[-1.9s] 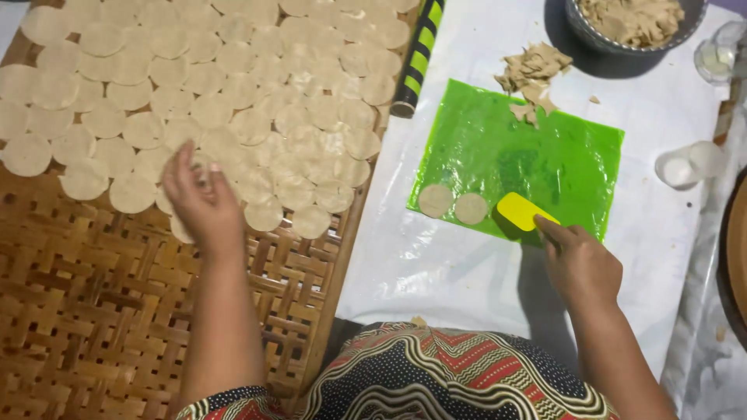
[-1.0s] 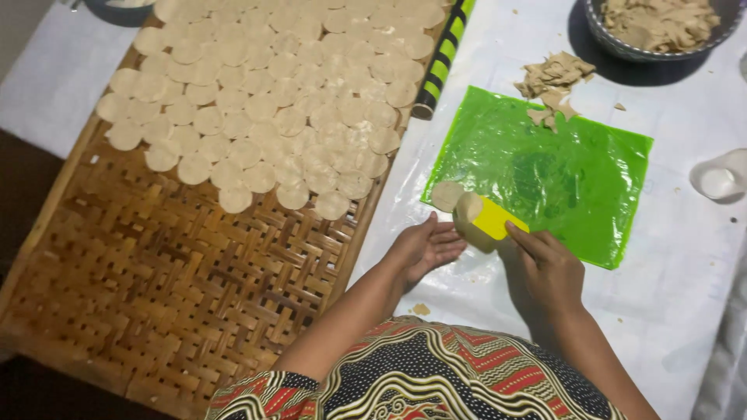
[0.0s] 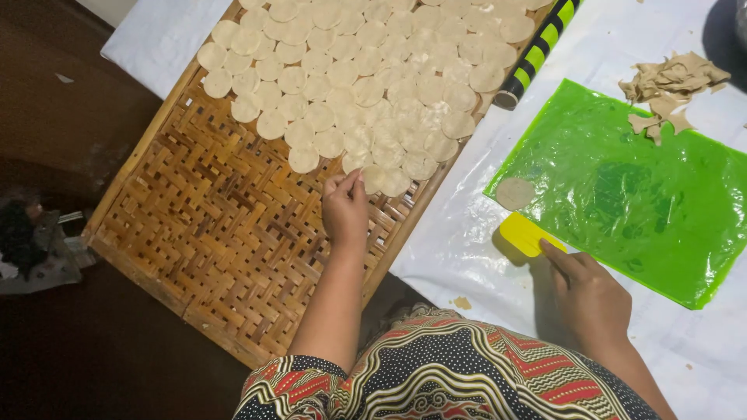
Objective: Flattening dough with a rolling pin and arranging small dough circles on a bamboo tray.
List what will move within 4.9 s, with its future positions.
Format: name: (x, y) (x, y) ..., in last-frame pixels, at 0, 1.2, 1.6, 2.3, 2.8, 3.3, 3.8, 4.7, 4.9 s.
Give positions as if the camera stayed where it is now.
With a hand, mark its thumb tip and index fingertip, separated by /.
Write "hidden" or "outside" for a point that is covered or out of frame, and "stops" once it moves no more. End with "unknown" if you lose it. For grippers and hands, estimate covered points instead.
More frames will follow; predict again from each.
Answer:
yellow plastic spatula: (538, 241) (534, 223) (513, 236) (557, 240) (723, 227) outside outside outside outside
small dough circle: (371, 180) (391, 117) stops
small dough circle: (515, 194) (494, 208) (466, 214) (419, 198) (423, 171) (430, 135) stops
large piece of beige dough: (670, 86) (670, 86) (670, 86) (670, 86) (670, 86) (670, 86) (728, 11) (684, 93) (676, 85)
left hand: (360, 178)/(359, 171) (465, 205)/(486, 220) (460, 206)/(459, 205) (403, 192)/(402, 180) (441, 167)/(436, 152) (606, 41)/(608, 11) (675, 44)/(688, 16) (629, 123)/(645, 63) (569, 37)/outside
right hand: (550, 267)/(543, 246) (544, 249)/(537, 226) (529, 262)/(521, 238) (572, 265)/(567, 242) (698, 250)/(731, 225) (742, 88)/outside (742, 80)/(746, 44) outside outside

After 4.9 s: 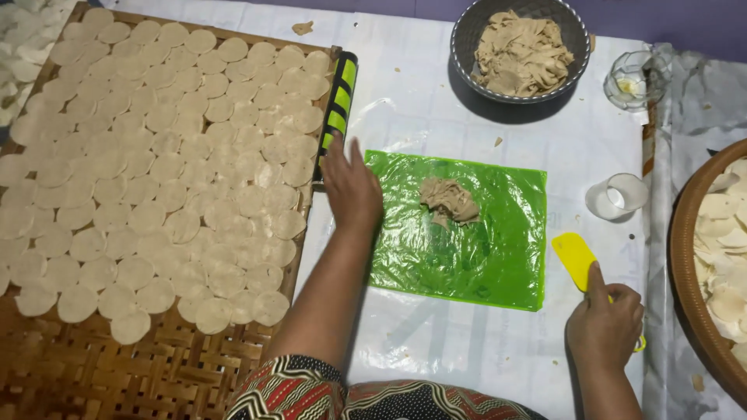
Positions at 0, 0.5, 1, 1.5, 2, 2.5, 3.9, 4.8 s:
green and black striped rolling pin: (338, 117) (371, 131) (430, 201) (434, 181) (444, 194) (444, 217) (459, 217) (455, 307)
large piece of beige dough: (448, 199) (448, 199) (435, 199) (443, 204) (449, 180) (447, 197) (456, 215) (454, 235)
left hand: (366, 170)/(352, 140) (342, 195)/(321, 164) (393, 206)/(399, 176) (400, 150)/(397, 122) (413, 175)/(405, 145) (406, 177)/(401, 142) (434, 170)/(411, 132) (415, 324)/(415, 286)
right hand: (588, 304)/(588, 269) (571, 305)/(591, 275) (470, 193)/(480, 197) (471, 151)/(484, 123) (483, 184)/(500, 161) (485, 182)/(504, 153) (500, 170)/(515, 145) (500, 325)/(521, 289)

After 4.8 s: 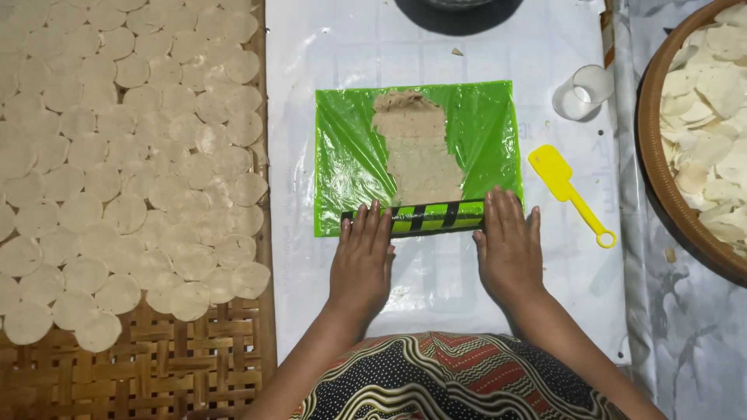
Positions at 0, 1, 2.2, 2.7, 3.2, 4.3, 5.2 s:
green and black striped rolling pin: (427, 218) (403, 98) (407, 119) (393, 62) (420, 176) (415, 159) (410, 190)
large piece of beige dough: (419, 152) (415, 159) (415, 148) (412, 145) (403, 130) (407, 125) (403, 130)
left hand: (392, 247)/(387, 210) (362, 47)/(346, 11) (378, 118)/(364, 76) outside (382, 167)/(383, 136) (374, 129)/(365, 100) (365, 163)/(355, 132)
right hand: (476, 235)/(492, 195) (444, 56)/(463, 31) (433, 135)/(467, 89) (436, 30)/(458, 30) (458, 206)/(474, 169) (451, 130)/(473, 94) (446, 156)/(453, 124)

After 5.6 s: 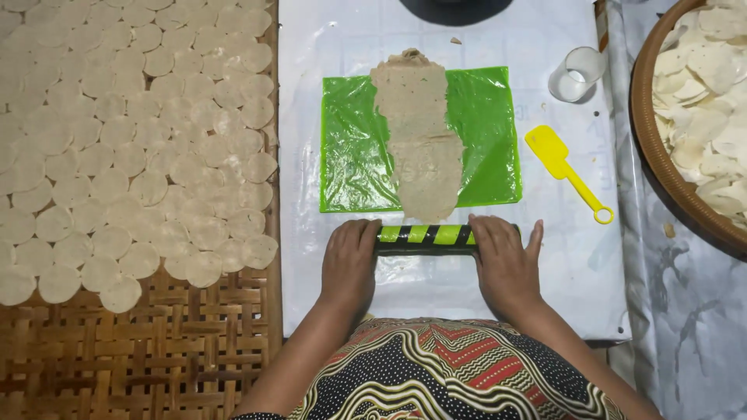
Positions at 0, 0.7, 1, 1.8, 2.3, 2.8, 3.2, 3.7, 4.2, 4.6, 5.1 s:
yellow plastic spatula: (564, 169) (564, 169) (564, 169) (564, 169) (564, 169) (564, 169) (564, 169) (553, 101) (389, 42) (470, 40) (449, 150)
green and black striped rolling pin: (426, 238) (417, 147) (413, 105) (411, 83) (411, 50) (415, 65) (427, 61) (423, 119) (445, 167) (454, 159) (462, 178)
large piece of beige dough: (418, 136) (414, 124) (417, 133) (420, 148) (422, 139) (424, 152) (419, 141) stops
strip of dough: hidden hidden hidden hidden hidden hidden hidden hidden hidden (399, 46) (424, 45)
left hand: (365, 248)/(373, 217) (385, 129)/(366, 95) (379, 47)/(354, 18) (373, 49)/(355, 17) (371, 1)/outside (376, 20)/outside (378, 35)/outside (389, 144)/(384, 108) (422, 197)/(417, 159) (419, 155)/(401, 126) (413, 45)/(408, 31)
right hand: (474, 250)/(476, 210) (448, 138)/(475, 101) (446, 49)/(467, 17) (437, 65)/(468, 33) (441, 10)/outside (440, 31)/(471, 6) (566, 148)/(592, 126) (553, 132)/(564, 126) (403, 65)/(413, 61) (499, 63)/(491, 65) (464, 197)/(456, 156)

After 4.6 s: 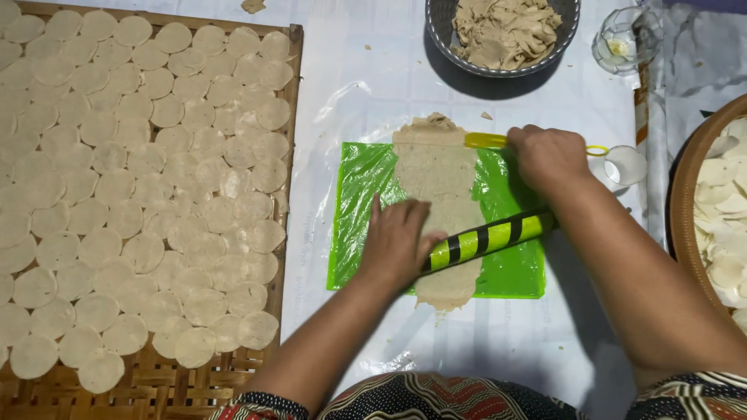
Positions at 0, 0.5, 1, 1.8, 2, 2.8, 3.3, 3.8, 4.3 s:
yellow plastic spatula: (502, 141) (485, 262) (538, 237) (554, 238) stops
green and black striped rolling pin: (479, 241) (486, 261) (530, 238) (518, 235) (493, 218) (422, 193) (413, 206) (419, 216) (424, 268)
large piece of beige dough: (441, 210) (441, 210) (441, 210) (441, 210) (441, 210) (433, 222) (421, 191) (428, 198) (439, 202)
strip of dough: (430, 132) (452, 130) (387, 149) (400, 228) (400, 231) (405, 233) (401, 235) (406, 240) (391, 268)
left hand: (444, 235)/(426, 203) (441, 127)/(437, 113) (377, 143)/(369, 129) (392, 232)/(386, 213) (374, 227)/(358, 199) (382, 143)/(371, 113) (373, 190)/(360, 158) (379, 181)/(362, 151) (356, 286)/(368, 249)
right hand: (522, 148)/(514, 147) (488, 280)/(481, 239) (519, 251)/(548, 249) (509, 260)/(537, 247) (490, 250)/(512, 219) (432, 155)/(439, 127) (418, 195)/(433, 155) (434, 171)/(441, 141) (451, 284)/(451, 247)

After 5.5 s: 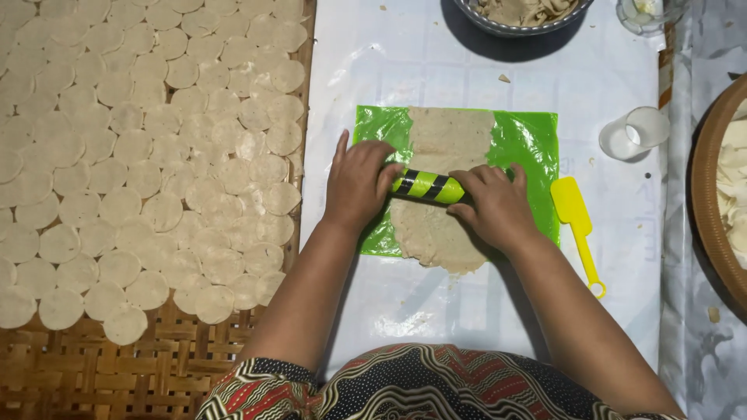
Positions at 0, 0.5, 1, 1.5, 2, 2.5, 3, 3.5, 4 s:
yellow plastic spatula: (579, 225) (579, 225) (579, 225) (579, 225) (579, 225) (579, 225) (578, 213) (448, 255) (471, 262)
green and black striped rolling pin: (430, 187) (423, 150) (433, 116) (449, 191) (446, 213) (457, 267) (436, 207) (357, 151) (361, 181)
large piece of beige dough: (441, 207) (439, 193) (445, 197) (450, 178) (448, 183) (461, 204) (452, 220) stops
left hand: (395, 163)/(386, 145) (391, 131)/(381, 99) (366, 33)/(349, 15) (405, 148)/(389, 108) (402, 178)/(391, 141) (411, 252)/(401, 212) (383, 236)/(370, 205) (353, 192)/(323, 169) (413, 279)/(403, 260)
right hand: (451, 211)/(453, 176) (448, 129)/(461, 98) (471, 145)/(473, 109) (477, 162)/(488, 132) (473, 175)/(490, 143) (479, 244)/(503, 207) (571, 230)/(584, 203) (449, 255)/(454, 249) (481, 261)/(479, 253)

